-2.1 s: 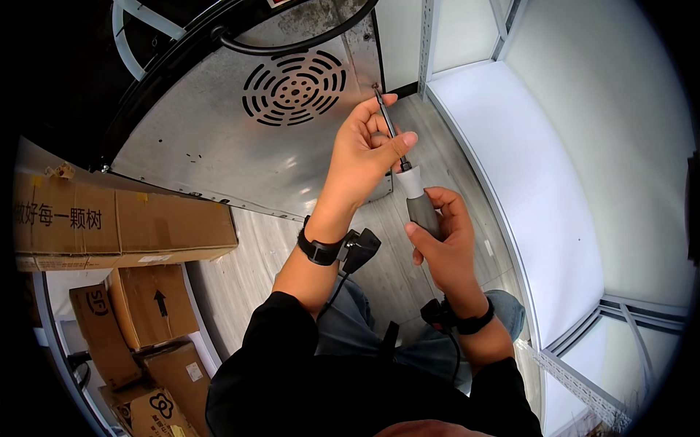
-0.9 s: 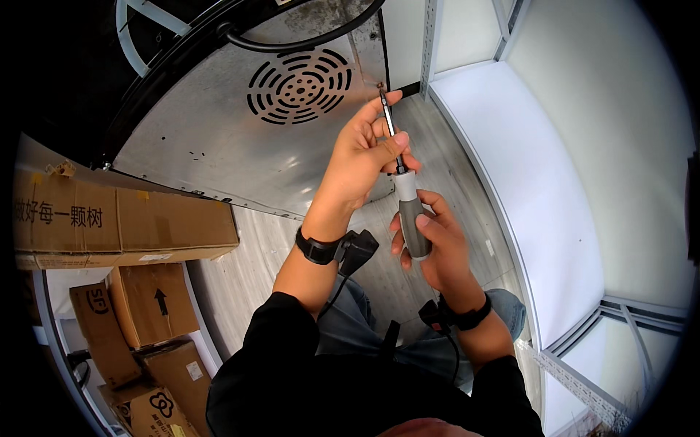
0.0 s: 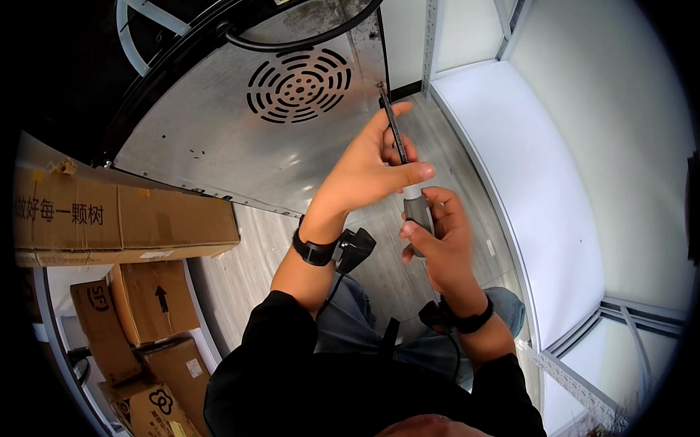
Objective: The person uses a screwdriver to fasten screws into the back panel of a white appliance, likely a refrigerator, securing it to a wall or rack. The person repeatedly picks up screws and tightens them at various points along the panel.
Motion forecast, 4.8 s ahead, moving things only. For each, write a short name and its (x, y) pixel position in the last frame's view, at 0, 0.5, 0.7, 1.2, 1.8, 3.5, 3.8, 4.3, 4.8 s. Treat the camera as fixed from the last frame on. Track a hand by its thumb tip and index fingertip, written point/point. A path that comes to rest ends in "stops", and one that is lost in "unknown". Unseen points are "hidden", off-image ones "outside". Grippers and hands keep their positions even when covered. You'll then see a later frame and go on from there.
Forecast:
gray and white screwdriver: (410, 186) (407, 182) (411, 187) (407, 181) (407, 182) (437, 204) (496, 203) (569, 284) (565, 283)
small metal screw: (380, 84) (381, 84) (381, 85) (382, 85) (382, 85) (386, 126) (481, 142) (569, 232) (579, 247)
left hand: (424, 169)/(409, 110) (414, 175)/(415, 109) (415, 181)/(415, 121) (413, 177)/(414, 116) (411, 176)/(416, 119) (389, 113)/(413, 111) (423, 114)/(439, 105) (563, 225)/(563, 227) (568, 244)/(567, 242)
right hand: (406, 226)/(423, 190) (424, 211)/(409, 194) (409, 218)/(417, 192) (419, 207)/(407, 194) (423, 205)/(404, 193) (453, 234)/(449, 212) (517, 229)/(507, 207) (578, 298)/(572, 290) (562, 294)/(561, 289)

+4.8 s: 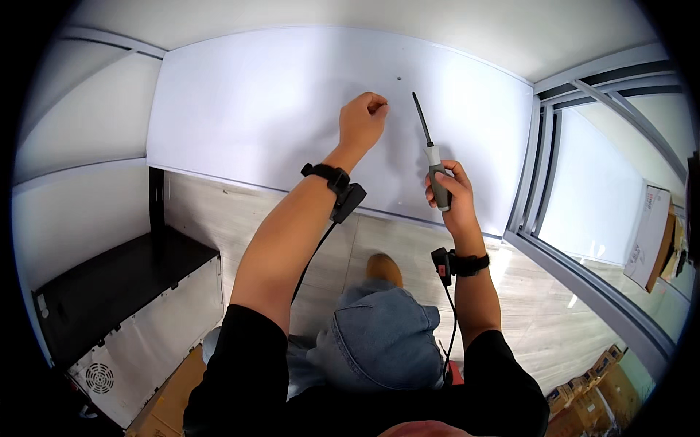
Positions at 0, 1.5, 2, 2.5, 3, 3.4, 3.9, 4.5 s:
gray and white screwdriver: (433, 155) (138, 396) (148, 399) (146, 396) (147, 397) (156, 389) (156, 391) (160, 385)
small metal screw: (387, 104) (518, 187) stops
small metal screw: hidden hidden (100, 372) (100, 372) (99, 369) (100, 350) (100, 351) (101, 342)
left hand: (386, 107)/(384, 104) (110, 376)/(107, 358) (115, 377)/(107, 351) (111, 373)/(104, 351) (111, 374)/(103, 354) (121, 370)/(107, 351) (120, 373)/(108, 352) (144, 382)/(107, 348)
right hand: (439, 174)/(437, 165) (151, 425)/(148, 405) (165, 427)/(161, 410) (162, 420)/(160, 404) (164, 418)/(159, 400) (178, 407)/(165, 381) (170, 404)/(172, 391) (181, 404)/(177, 379)

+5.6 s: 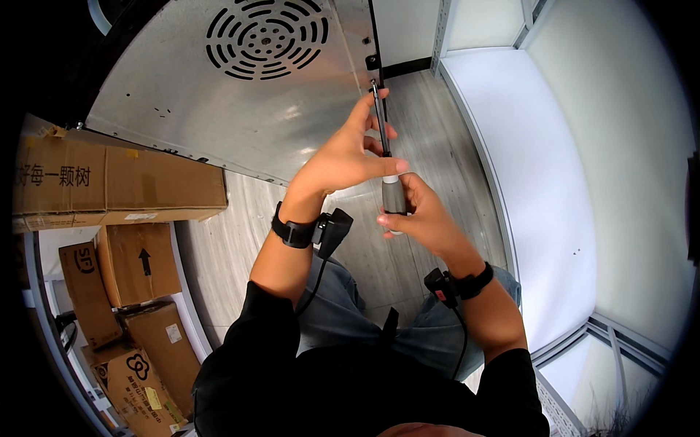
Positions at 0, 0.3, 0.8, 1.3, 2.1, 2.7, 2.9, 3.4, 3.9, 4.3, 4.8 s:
gray and white screwdriver: (389, 175) (391, 174) (390, 176) (393, 176) (512, 194) (539, 289) (547, 286) (539, 287) (545, 277) (533, 178) (423, 188)
small metal screw: (373, 82) (371, 83) (373, 85) (372, 92) (457, 129) (560, 244) (565, 250) (567, 249) (567, 261) stops
left hand: (395, 165)/(388, 97) (397, 168)/(394, 104) (404, 164)/(396, 109) (368, 97)/(386, 95) (442, 116)/(456, 115) (547, 236)/(547, 236) (552, 246)/(553, 245) (555, 244)/(556, 243) (548, 230)/(548, 228) (484, 148)/(482, 163) (382, 131)/(395, 127)
right hand: (381, 213)/(384, 187) (382, 219)/(380, 193) (379, 220)/(387, 190) (386, 223)/(392, 200) (530, 232)/(521, 215) (536, 303)/(536, 301) (538, 297)/(538, 297) (531, 295)/(530, 294) (536, 285)/(536, 284) (535, 202)/(536, 198) (432, 212)/(425, 214)

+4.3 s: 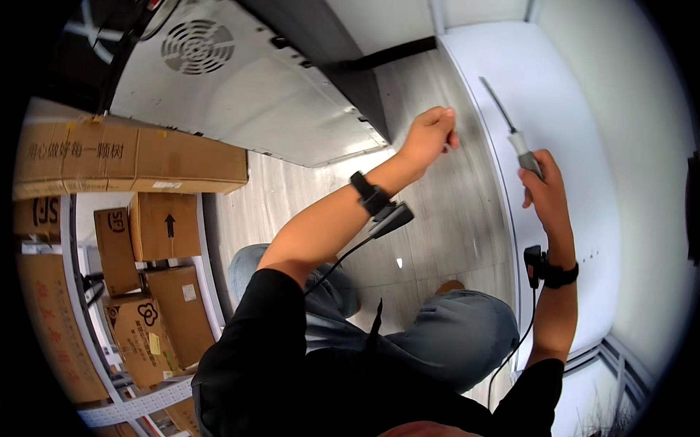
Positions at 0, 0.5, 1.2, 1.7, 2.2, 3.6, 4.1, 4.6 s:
gray and white screwdriver: (518, 142) (378, 150) (361, 142) (360, 141) (362, 144) (362, 145) (357, 146) (347, 150)
left hand: (453, 110)/(455, 128) (341, 102)/(358, 99) (342, 93)/(354, 89) (343, 92)/(353, 89) (350, 94)/(354, 93) (336, 89)/(353, 88) (349, 91)/(356, 94) (344, 91)/(354, 92)
right hand: (522, 170)/(525, 166) (379, 171)/(380, 176) (361, 161)/(360, 172) (360, 158)/(357, 170) (353, 168)/(366, 167) (356, 168)/(365, 169) (348, 170)/(360, 168) (346, 174)/(350, 170)

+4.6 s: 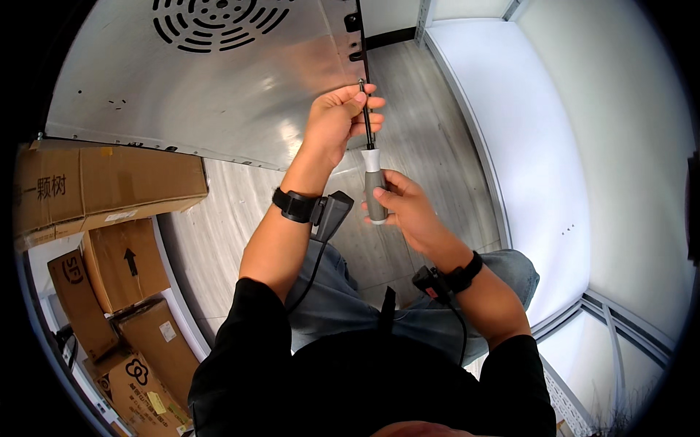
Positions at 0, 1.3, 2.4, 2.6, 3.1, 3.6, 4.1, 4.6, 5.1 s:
gray and white screwdriver: (371, 160) (375, 158) (372, 160) (372, 159) (376, 168) (505, 168) (534, 250) (532, 272) (531, 276)
small metal screw: (361, 81) (359, 81) (356, 83) (355, 82) (351, 89) (435, 108) (540, 209) (558, 233) (559, 231)
left hand: (366, 90)/(374, 91) (377, 107)/(372, 97) (368, 100)/(371, 95) (356, 84)/(369, 92) (359, 88)/(373, 90) (412, 93)/(429, 95) (540, 183)/(537, 188) (545, 227)/(545, 225) (545, 227)/(550, 223)
right hand: (375, 188)/(370, 180) (368, 199)/(369, 176) (370, 206)/(364, 182) (370, 205)/(368, 180) (374, 214)/(373, 187) (518, 187)/(512, 180) (538, 263)/(531, 253) (530, 281)/(528, 276) (528, 285)/(527, 279)

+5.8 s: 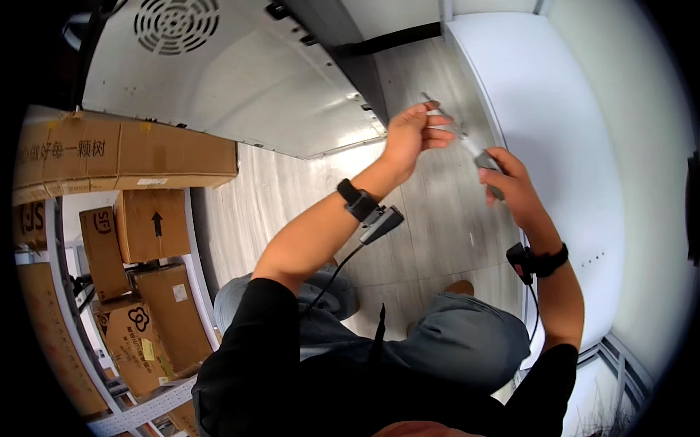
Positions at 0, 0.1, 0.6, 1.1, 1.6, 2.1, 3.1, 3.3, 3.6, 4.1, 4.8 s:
gray and white screwdriver: (472, 145) (426, 140) (386, 154) (381, 155) (379, 155) (377, 155) (376, 156) (376, 155) (378, 155) stops
left hand: (423, 108)/(439, 108) (381, 107)/(399, 107) (371, 111)/(381, 109) (368, 109)/(375, 104) (366, 109)/(374, 104) (376, 111)/(375, 106) (373, 112)/(375, 106) (376, 113)/(375, 107) (376, 115)/(374, 108) (377, 118)/(374, 109) (363, 101)/(374, 109)
right hand: (485, 171)/(482, 165) (437, 162)/(438, 159) (390, 172)/(384, 174) (389, 171)/(376, 169) (388, 169)/(373, 170) (370, 174)/(375, 169) (389, 173)/(377, 170) (387, 174)/(380, 169) (379, 176)/(379, 167) (378, 181)/(384, 166) (380, 184)/(388, 166)

